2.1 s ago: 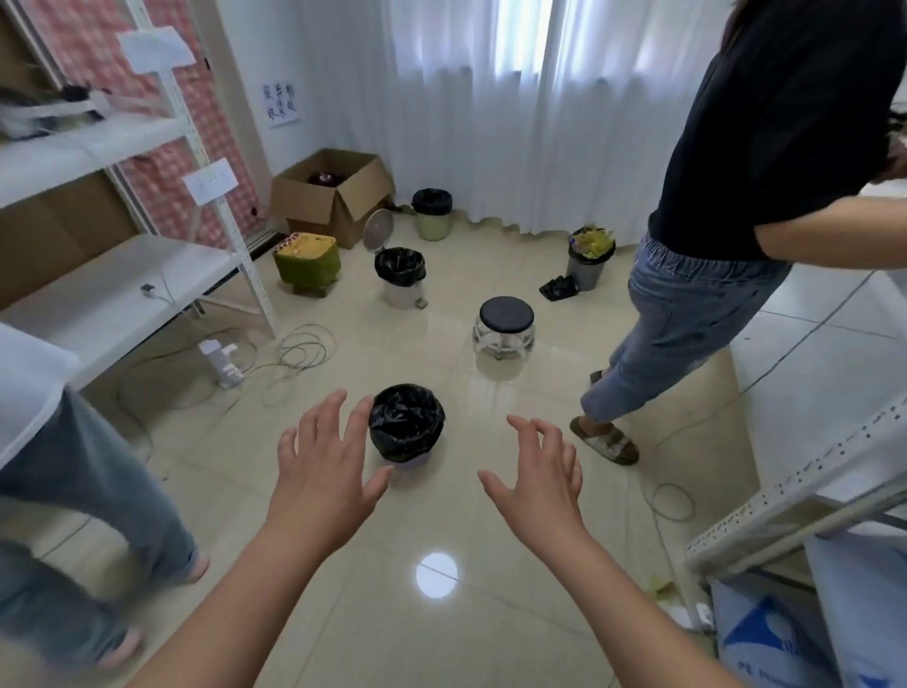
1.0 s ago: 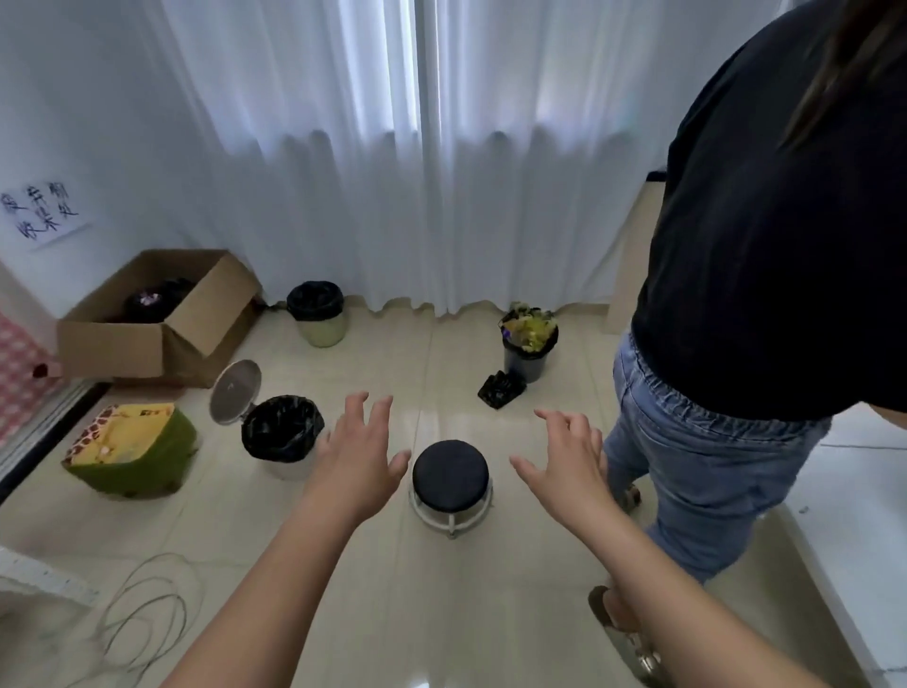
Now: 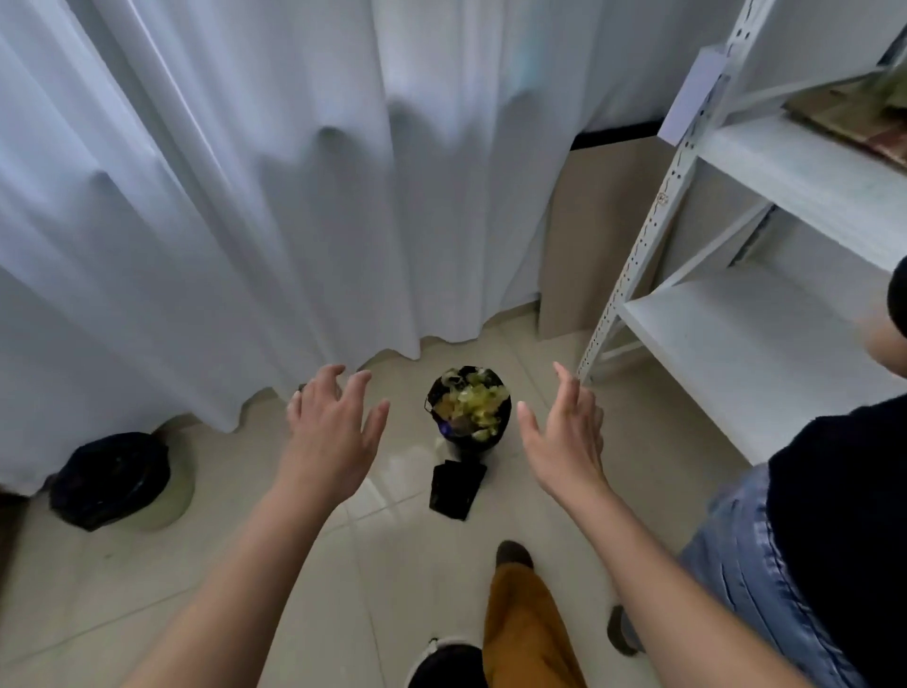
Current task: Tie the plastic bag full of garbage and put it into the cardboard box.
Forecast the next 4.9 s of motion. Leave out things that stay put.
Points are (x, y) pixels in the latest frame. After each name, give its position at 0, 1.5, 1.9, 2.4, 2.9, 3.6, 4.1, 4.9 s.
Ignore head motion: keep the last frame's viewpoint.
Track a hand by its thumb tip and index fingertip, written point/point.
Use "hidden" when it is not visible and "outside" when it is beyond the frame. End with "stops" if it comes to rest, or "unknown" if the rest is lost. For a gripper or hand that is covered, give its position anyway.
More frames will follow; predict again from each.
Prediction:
left hand: (382, 402)/(363, 376) (471, 399)/(467, 385) (477, 405)/(471, 387) (476, 405)/(472, 383) (476, 401)/(474, 384) (429, 409)/(417, 390) (433, 412)/(431, 413) (426, 388)/(430, 387)
right hand: (522, 401)/(558, 362) (501, 403)/(509, 386) (510, 411)/(517, 388) (509, 417)/(506, 417) (519, 404)/(511, 394) (495, 407)/(498, 389) (494, 423)/(496, 391) (505, 417)/(506, 396)

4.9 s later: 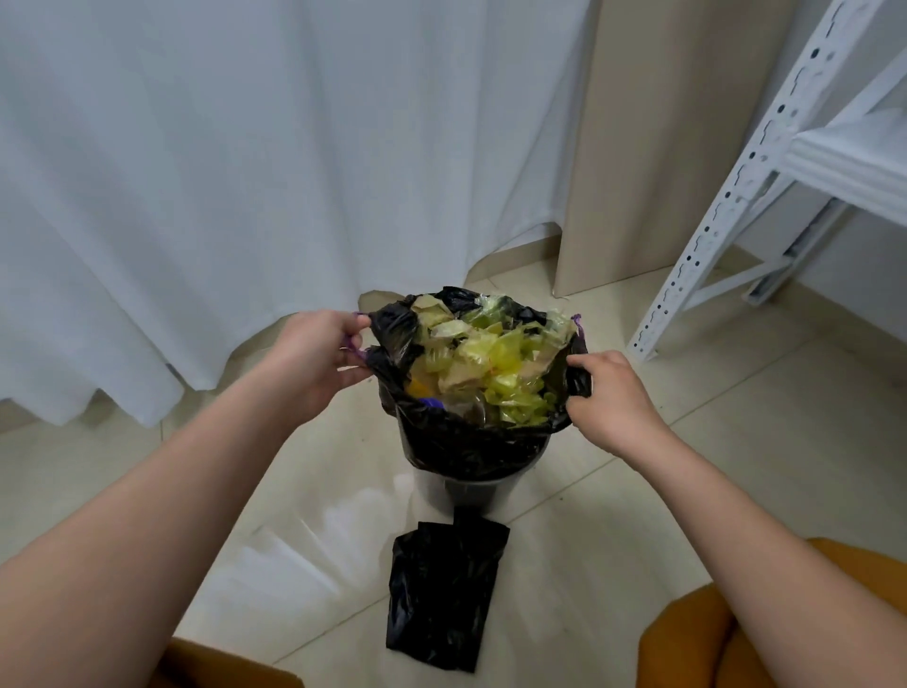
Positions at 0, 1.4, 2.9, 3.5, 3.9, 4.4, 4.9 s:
full black garbage bag with purple drawstring: (475, 380) (490, 371) (489, 385) (484, 391) (484, 390) (482, 394) (497, 394)
left hand: (360, 331)/(371, 324) (504, 279)/(495, 222) (499, 293)/(501, 301) (489, 309)/(502, 299) (493, 302)/(496, 297) (431, 330)/(424, 344) (491, 294)/(504, 315)
right hand: (576, 397)/(566, 349) (537, 226)/(529, 199) (547, 290)/(535, 283) (513, 303)/(489, 291) (502, 307)/(493, 298) (561, 330)/(553, 338) (550, 290)/(548, 304)

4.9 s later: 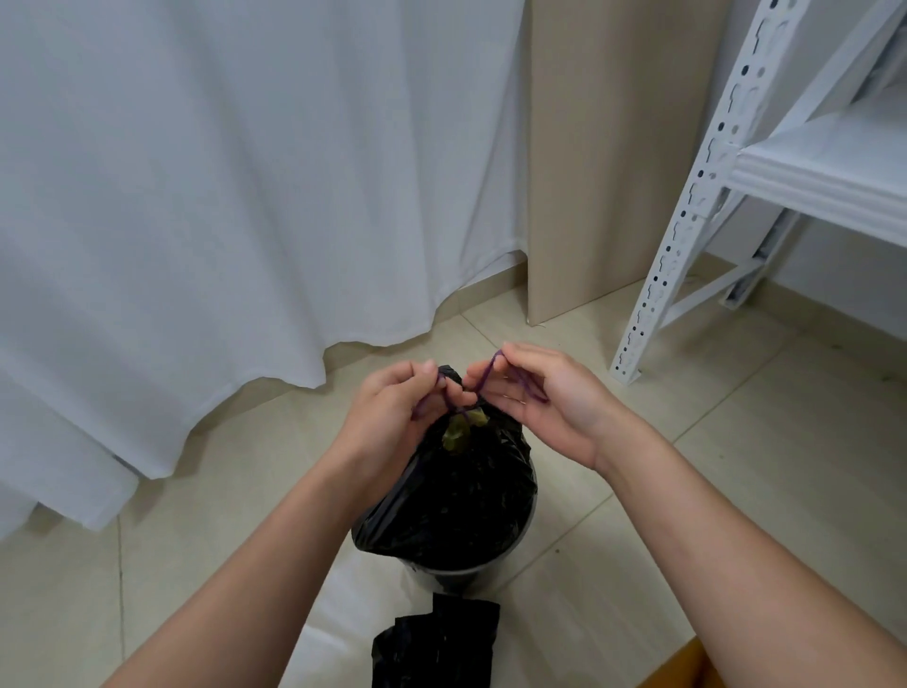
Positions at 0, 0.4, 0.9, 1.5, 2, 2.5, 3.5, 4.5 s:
left hand: (434, 364)/(449, 388) (433, 385)/(432, 413) (478, 396)/(490, 384) (472, 395)/(477, 404) (466, 398)/(467, 401) (470, 415)/(463, 396) (434, 414)/(446, 410) (426, 429)/(413, 434)
right hand: (499, 351)/(495, 371) (513, 364)/(508, 378) (497, 321)/(469, 350) (480, 392)/(469, 385) (492, 412)/(485, 380) (459, 412)/(469, 406) (463, 420)/(459, 405) (506, 400)/(493, 390)

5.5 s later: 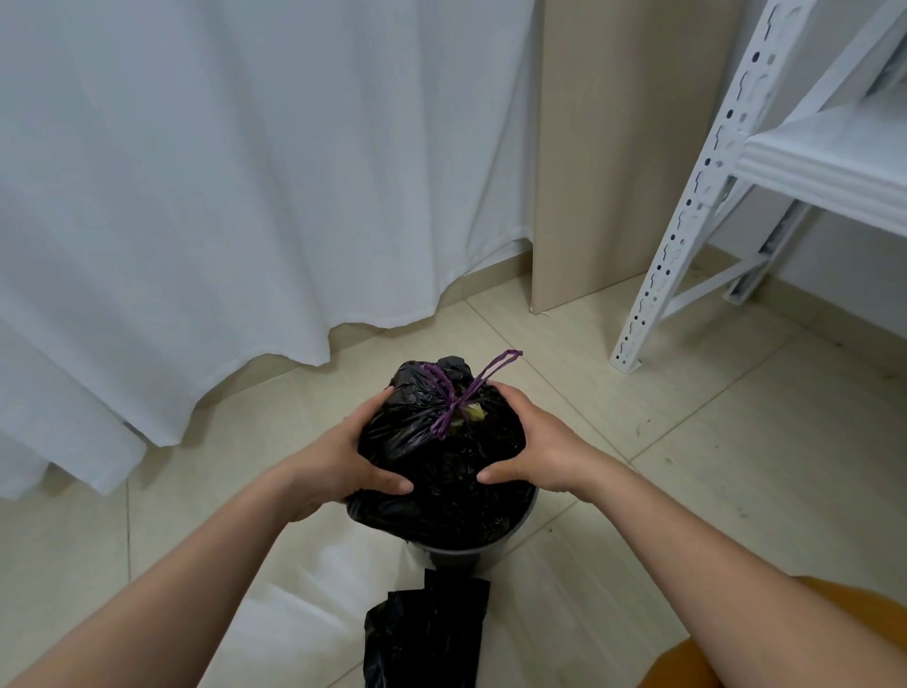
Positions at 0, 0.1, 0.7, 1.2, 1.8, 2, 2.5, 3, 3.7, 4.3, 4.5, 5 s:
full black garbage bag with purple drawstring: (445, 454) (444, 454) (428, 416) (424, 358) (456, 398) (466, 407) (482, 418) (475, 419) (486, 403) (503, 394) (506, 390) (507, 387)
left hand: (414, 493)/(407, 388) (407, 489)/(408, 389) (375, 422)/(379, 342) (349, 369)/(340, 273) (402, 407)/(392, 336) (423, 419)/(411, 356) (453, 431)/(448, 388) (440, 425)/(442, 397) (394, 409)/(417, 389) (381, 490)/(433, 442) (375, 501)/(445, 434) (382, 485)/(451, 427)
right hand: (476, 478)/(482, 383) (478, 463)/(480, 388) (477, 392)/(471, 341) (492, 324)/(495, 267) (511, 364)/(515, 323) (517, 378)/(515, 336) (467, 390)/(529, 313) (477, 386)/(497, 323) (490, 371)/(506, 333) (525, 352)/(544, 315) (529, 347)/(548, 312) (536, 348)/(552, 312)

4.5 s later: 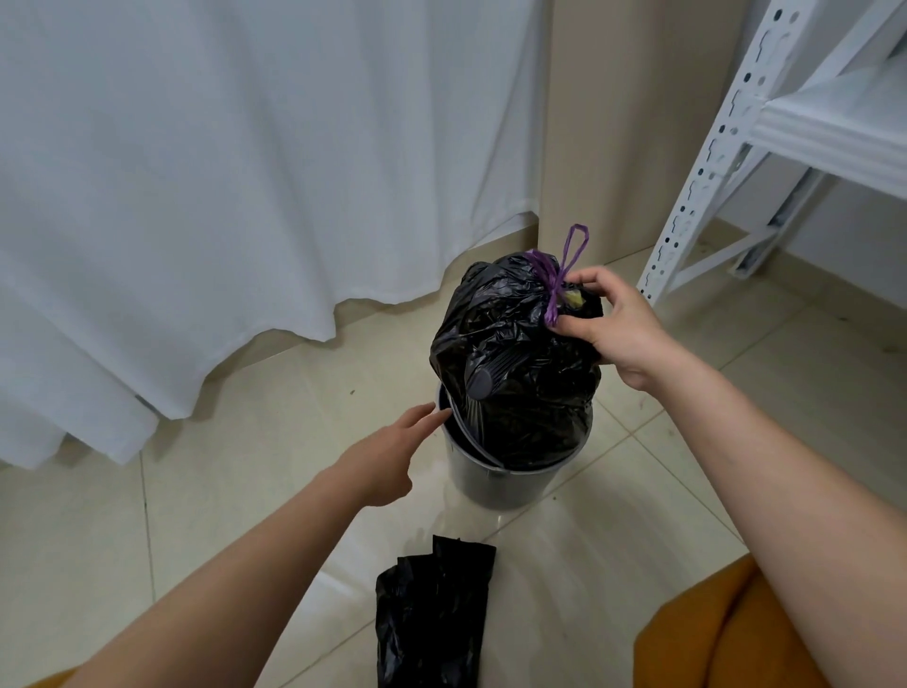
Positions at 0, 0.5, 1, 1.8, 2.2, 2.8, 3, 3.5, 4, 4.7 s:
full black garbage bag with purple drawstring: (516, 360) (516, 357) (512, 359) (533, 303) (491, 235) (310, 231) (244, 244) outside hidden hidden
left hand: (386, 469)/(453, 404) (392, 454)/(459, 397) (463, 473)/(457, 414) (481, 387)/(431, 290) (447, 282)/(402, 195) (298, 284)/(258, 236) (235, 322)/(190, 265) outside unknown
right hand: (539, 318)/(559, 282) (545, 319)/(562, 282) (542, 322)/(554, 284) (583, 240)/(611, 196) (573, 172)/(601, 129) (370, 214)/(382, 180) (301, 218)/(325, 193) outside unknown

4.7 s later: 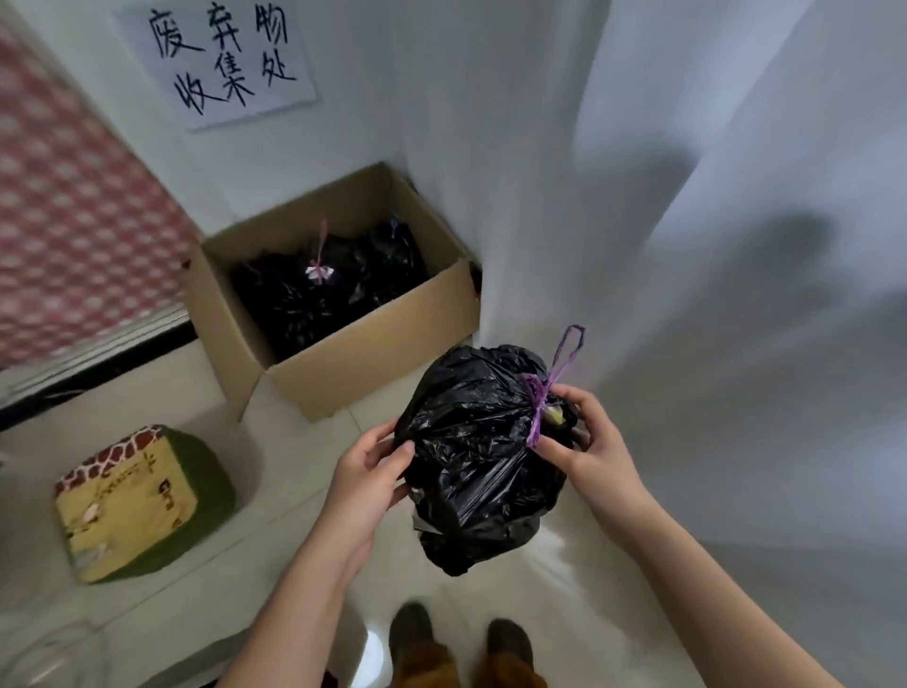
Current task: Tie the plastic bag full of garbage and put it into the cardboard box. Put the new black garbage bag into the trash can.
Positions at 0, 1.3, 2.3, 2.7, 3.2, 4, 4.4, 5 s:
full black garbage bag with purple drawstring: (479, 451) (322, 238) (390, 206) (381, 198) (381, 198) hidden hidden hidden
left hand: (410, 444)/(405, 418) (291, 241)/(298, 241) (364, 195)/(371, 213) (367, 217)/(356, 210) (380, 232)/(390, 201) (525, 558)/(584, 554) outside outside
right hand: (527, 441)/(542, 393) (351, 252)/(361, 235) (409, 218)/(422, 199) (402, 247)/(426, 211) (402, 263)/(438, 229) (536, 655)/outside outside outside

